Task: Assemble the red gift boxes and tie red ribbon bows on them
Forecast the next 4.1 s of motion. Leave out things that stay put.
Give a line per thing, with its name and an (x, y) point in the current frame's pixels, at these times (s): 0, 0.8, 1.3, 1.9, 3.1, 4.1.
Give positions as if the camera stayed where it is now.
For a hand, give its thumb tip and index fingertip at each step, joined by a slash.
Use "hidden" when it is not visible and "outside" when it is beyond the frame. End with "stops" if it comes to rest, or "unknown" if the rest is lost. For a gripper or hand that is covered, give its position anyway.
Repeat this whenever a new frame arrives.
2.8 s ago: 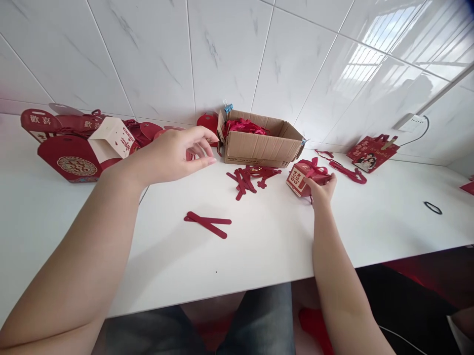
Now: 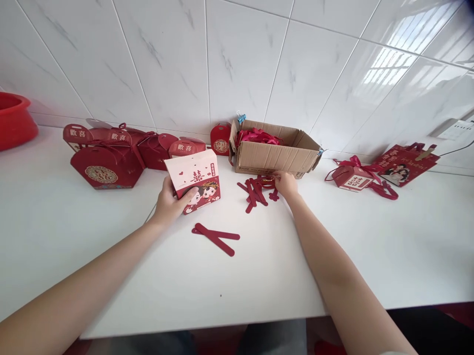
red handle strap: (216, 240) (216, 240) (220, 239) (233, 210) (232, 249) (238, 249)
small gold fastener: hidden hidden (243, 216) (244, 210) (234, 230) (235, 226)
left hand: (198, 190)/(183, 177) (190, 193)/(161, 171) (210, 233)/(209, 234) (222, 219)/(219, 222) (232, 230)/(236, 232) (228, 226)/(230, 231)
right hand: (277, 177)/(271, 176) (273, 171)/(273, 172) (242, 220)/(243, 218) (248, 213)/(249, 215) (237, 234)/(235, 237) (232, 232)/(237, 230)

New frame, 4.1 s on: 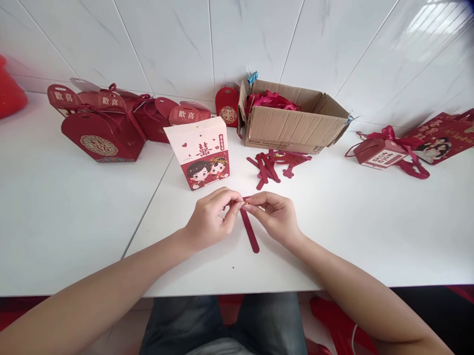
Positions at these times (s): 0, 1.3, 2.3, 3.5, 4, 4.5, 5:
red handle strap: (249, 227) (240, 226) (218, 224) (246, 204) (243, 202) (241, 201) (239, 201)
left hand: (238, 202)/(240, 207) (245, 211)/(243, 204) (238, 200)/(238, 199) (241, 205)/(251, 204) (241, 203)/(249, 200) stops
right hand: (243, 209)/(247, 207) (252, 205)/(252, 208) (245, 209)/(250, 206) (243, 213)/(245, 212) (250, 206)/(242, 210) stops

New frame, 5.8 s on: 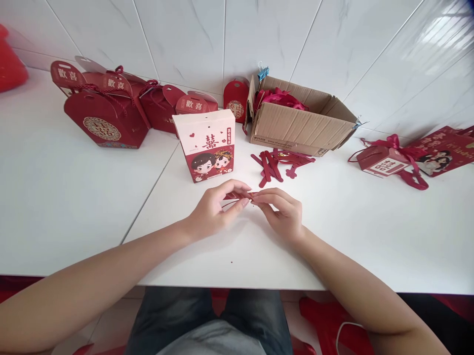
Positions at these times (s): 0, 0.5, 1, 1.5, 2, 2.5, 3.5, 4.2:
red handle strap: (238, 196) (246, 174) (238, 196) (242, 208) (236, 208) (235, 212) (236, 213) (241, 203)
left hand: (248, 202)/(250, 192) (235, 173)/(232, 173) (239, 180)/(245, 179) (251, 194)/(253, 200) (252, 189)/(246, 196) (250, 196)/(248, 201) (248, 199)/(248, 201) (250, 205)/(259, 201)
right hand: (260, 200)/(253, 204) (269, 182)/(272, 182) (258, 200)/(255, 203) (259, 201)/(254, 206) (254, 206)/(249, 210) (251, 207)/(247, 209) (250, 208)/(248, 211) (259, 211)/(249, 213)

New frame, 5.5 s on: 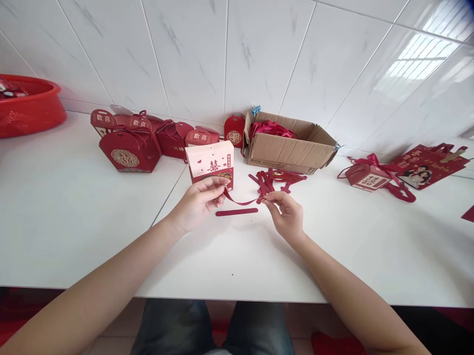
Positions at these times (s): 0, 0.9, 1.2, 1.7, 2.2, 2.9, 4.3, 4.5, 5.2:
pink and red gift box with cartoon couple: (211, 165) (211, 165) (211, 165) (211, 165) (212, 170) (240, 205) (245, 221) (246, 222) (252, 230)
red handle strap: (242, 202) (246, 197) (248, 198) (249, 190) (248, 194) (221, 231) (227, 243) (229, 242) (225, 246)
left hand: (227, 189)/(228, 184) (230, 192)/(231, 182) (235, 195)/(232, 183) (234, 201)/(228, 184) (205, 168)/(171, 136) (236, 195)/(234, 186) (245, 209)/(243, 205) (246, 213)/(248, 207) (241, 230)/(254, 216)
right hand: (267, 201)/(267, 201) (267, 197)/(268, 198) (271, 195)/(273, 194) (277, 190)/(280, 189) (275, 194)/(277, 193) (259, 221)/(256, 223) (263, 212)/(257, 217) (264, 213)/(258, 218) (264, 223)/(268, 225)

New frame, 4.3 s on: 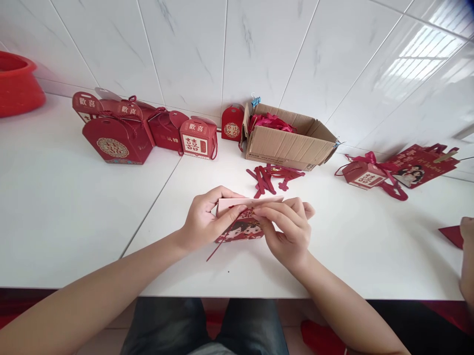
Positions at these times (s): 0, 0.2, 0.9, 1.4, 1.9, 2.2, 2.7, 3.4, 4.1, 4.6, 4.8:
pink and red gift box with cartoon couple: (243, 219) (244, 221) (251, 229) (267, 216) (259, 221) (258, 220) (261, 224) stops
red handle strap: (223, 242) (225, 241) (222, 247) (246, 202) (257, 198) (255, 215) (252, 220) (247, 225) (250, 231) (249, 227) (249, 228)
small gold fastener: hidden hidden (261, 219) (281, 204) hidden hidden hidden hidden hidden hidden hidden
left hand: (243, 206)/(241, 203) (244, 210)/(247, 205) (239, 230)/(253, 214) (228, 207)/(236, 209) (258, 192)/(268, 128) (265, 195)/(271, 192) (265, 215)/(272, 214) (261, 223)/(270, 220) (259, 228)/(275, 224) (264, 226)/(276, 223) (263, 225)/(274, 225)
right hand: (262, 210)/(256, 215) (263, 211)/(256, 217) (263, 222)/(267, 224) (280, 206)/(289, 210) (265, 236)/(273, 237) (264, 239)/(271, 239) (265, 239)/(272, 240) (266, 237)/(273, 235) stops

